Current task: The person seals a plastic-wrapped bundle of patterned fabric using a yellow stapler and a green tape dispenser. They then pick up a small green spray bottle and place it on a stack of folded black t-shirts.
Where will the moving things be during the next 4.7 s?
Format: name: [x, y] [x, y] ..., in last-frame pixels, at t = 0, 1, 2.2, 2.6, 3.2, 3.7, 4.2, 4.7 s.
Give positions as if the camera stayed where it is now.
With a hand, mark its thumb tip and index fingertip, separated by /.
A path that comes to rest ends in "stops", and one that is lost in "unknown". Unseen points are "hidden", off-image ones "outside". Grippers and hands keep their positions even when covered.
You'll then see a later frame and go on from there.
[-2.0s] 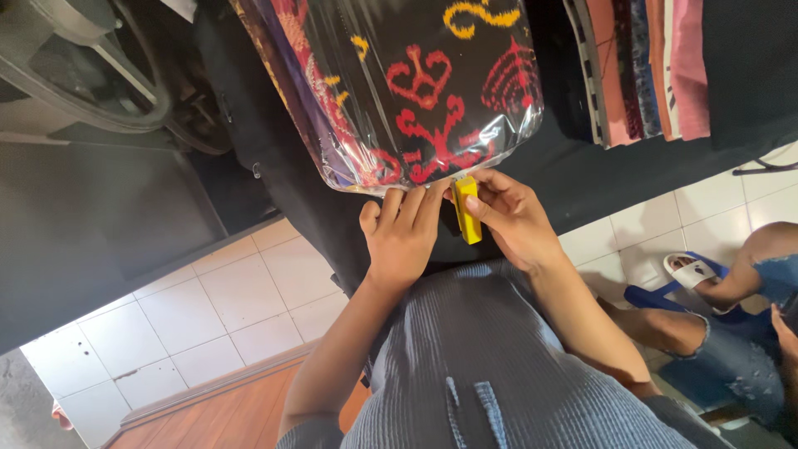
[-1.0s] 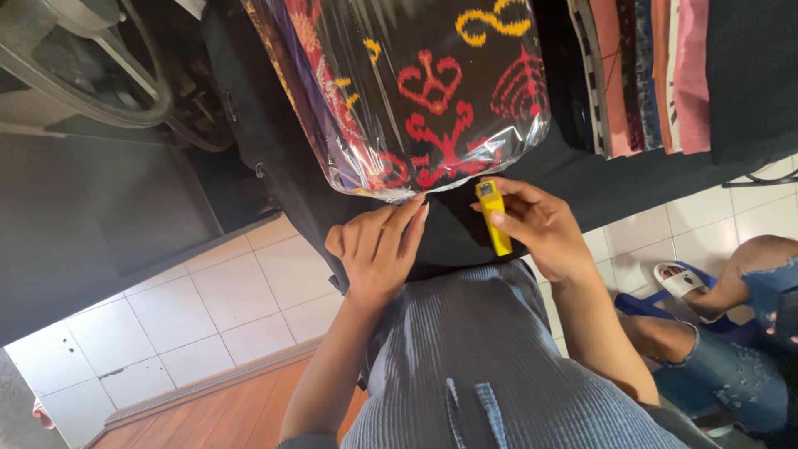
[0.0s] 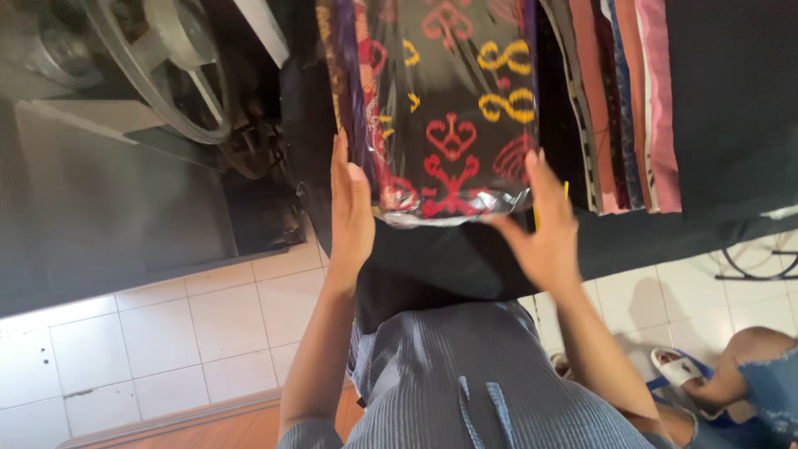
plastic-wrapped patterned fabric bundle: [439, 94] [446, 86] [416, 43] [415, 87] [415, 72] [419, 40] [413, 42] [412, 76]
left hand: [352, 168]/[341, 135] [369, 165]/[310, 119] [462, 178]/[399, 128] [360, 227]/[335, 183] [372, 204]/[321, 156] [337, 210]/[324, 192] [314, 217]/[301, 198] [527, 227]/[515, 169]
right hand: [484, 220]/[529, 162] [534, 137]/[571, 94] [539, 77]/[544, 69] [505, 199]/[545, 169] [479, 183]/[522, 130] [515, 181]/[535, 156] [540, 189]/[545, 180] [593, 205]/[601, 193]

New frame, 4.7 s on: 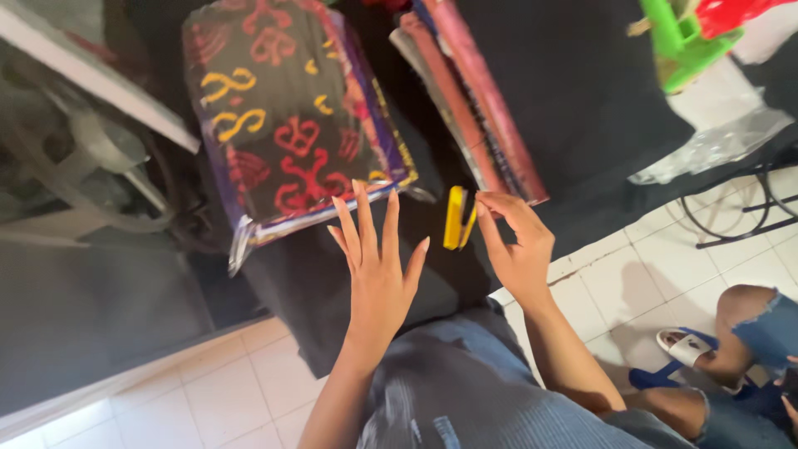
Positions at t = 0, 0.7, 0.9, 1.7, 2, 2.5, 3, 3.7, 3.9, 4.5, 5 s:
green tape dispenser: [680, 37] [653, 12] [641, 21] [363, 289] [296, 277] [298, 277] [308, 274] [310, 274] [310, 274] [305, 278] [300, 277]
left hand: [426, 241]/[393, 192] [625, 120]/[589, 58] [619, 107]/[589, 49] [325, 345]/[281, 346] [368, 311]/[336, 286] [389, 293]/[355, 298] [390, 295]/[369, 294] [386, 297]/[366, 298] [385, 297]/[366, 299] [383, 300]/[362, 300] [381, 298]/[357, 299]
right hand: [480, 205]/[483, 193] [646, 68]/[742, 23] [645, 66]/[702, 31] [416, 299]/[418, 256] [361, 304]/[356, 261] [368, 289]/[370, 280] [384, 285]/[397, 280] [417, 292]/[425, 293] [412, 281]/[422, 291] [400, 280]/[400, 293] [394, 282]/[396, 291]

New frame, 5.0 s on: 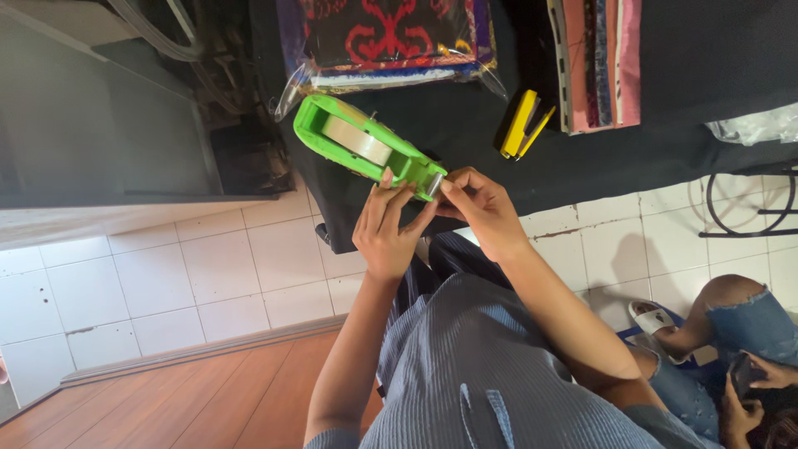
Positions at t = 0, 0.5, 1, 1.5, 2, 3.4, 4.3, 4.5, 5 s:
green tape dispenser: [367, 146] [375, 150] [379, 150] [372, 151] [368, 149] [481, 121] outside outside outside
left hand: [433, 199]/[410, 192] [433, 202]/[412, 191] [433, 204]/[416, 191] [428, 206]/[410, 194] [427, 206]/[410, 194] [476, 240]/[475, 208] [531, 73]/[542, 40] [527, 76]/[537, 31] [496, 166]/[491, 140]
right hand: [451, 187]/[448, 197] [452, 188]/[447, 196] [450, 187]/[448, 194] [454, 187]/[443, 195] [446, 190]/[444, 197] [583, 213]/[561, 230] [608, 206]/[589, 225] [600, 196]/[578, 215] [549, 148]/[516, 170]

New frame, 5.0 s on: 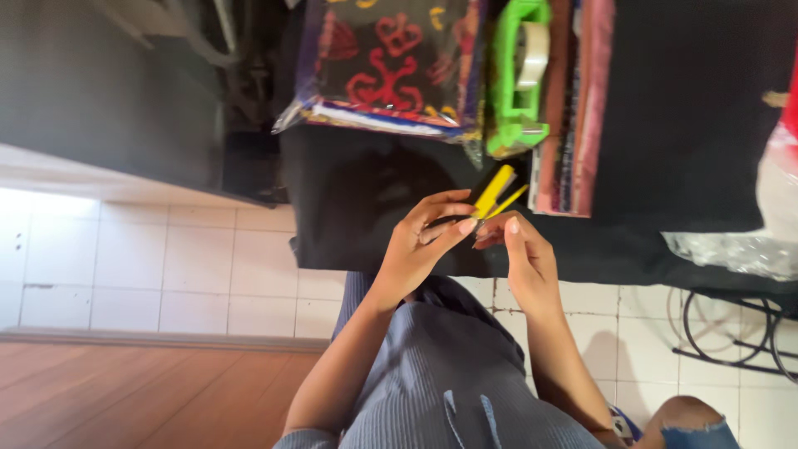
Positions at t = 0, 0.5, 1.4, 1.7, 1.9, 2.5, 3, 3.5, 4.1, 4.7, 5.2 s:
left hand: [464, 225]/[466, 202] [387, 229]/[382, 218] [317, 191]/[318, 183] [324, 197]/[321, 172] [334, 195]/[292, 128] [351, 178]/[347, 163] [361, 175]/[339, 157] [369, 177]/[341, 160] [385, 177]/[357, 156] [388, 175]/[372, 162] [393, 180]/[377, 161]
right hand: [515, 221]/[485, 234] [442, 203]/[417, 186] [345, 211]/[345, 186] [360, 211]/[359, 203] [398, 216]/[400, 205] [378, 204]/[392, 169] [374, 200]/[394, 164] [379, 197]/[399, 167] [380, 174]/[425, 174] [389, 180]/[437, 178] [402, 181]/[455, 179]

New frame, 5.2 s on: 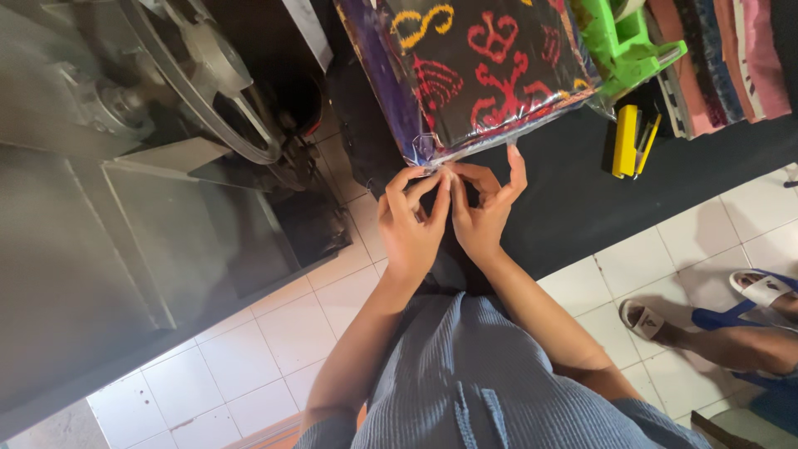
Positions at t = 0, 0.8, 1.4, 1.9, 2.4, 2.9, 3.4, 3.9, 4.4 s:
left hand: [448, 184]/[425, 174] [457, 168]/[439, 115] [459, 158]/[442, 104] [463, 154]/[451, 103] [473, 154]/[459, 101] [476, 158]/[466, 103] [484, 160]/[476, 104] [501, 171]/[490, 95] [487, 157]/[479, 106]
right hand: [452, 178]/[509, 150] [461, 173]/[518, 147] [486, 170]/[533, 150] [489, 181]/[478, 181] [483, 175]/[472, 175] [479, 170]/[471, 170] [480, 169]/[475, 170] [473, 170]/[470, 171] [468, 168]/[461, 170]

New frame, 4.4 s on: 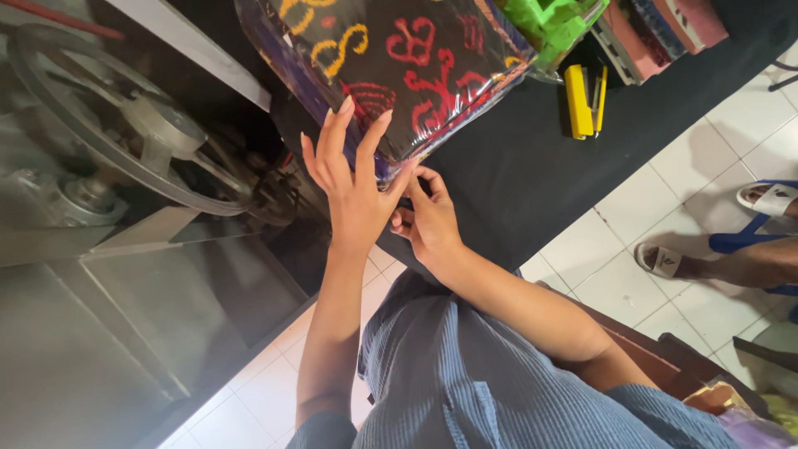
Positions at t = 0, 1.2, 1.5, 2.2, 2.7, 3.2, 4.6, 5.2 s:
green tape dispenser: [552, 20] [552, 20] [552, 20] [552, 20] [552, 20] [552, 20] outside outside
left hand: [416, 161]/[384, 118] [411, 163]/[386, 116] [420, 165]/[382, 115] [406, 169]/[340, 128] [303, 180]/[250, 165] [434, 140]/[418, 73] [477, 107]/[466, 83] [484, 108]/[466, 84]
right hand: [411, 171]/[408, 174] [418, 174]/[413, 183] [418, 179]/[410, 184] [415, 183]/[406, 191] [414, 195]/[401, 188] [506, 121]/[524, 93] [524, 97]/[525, 103] [522, 93]/[529, 121]

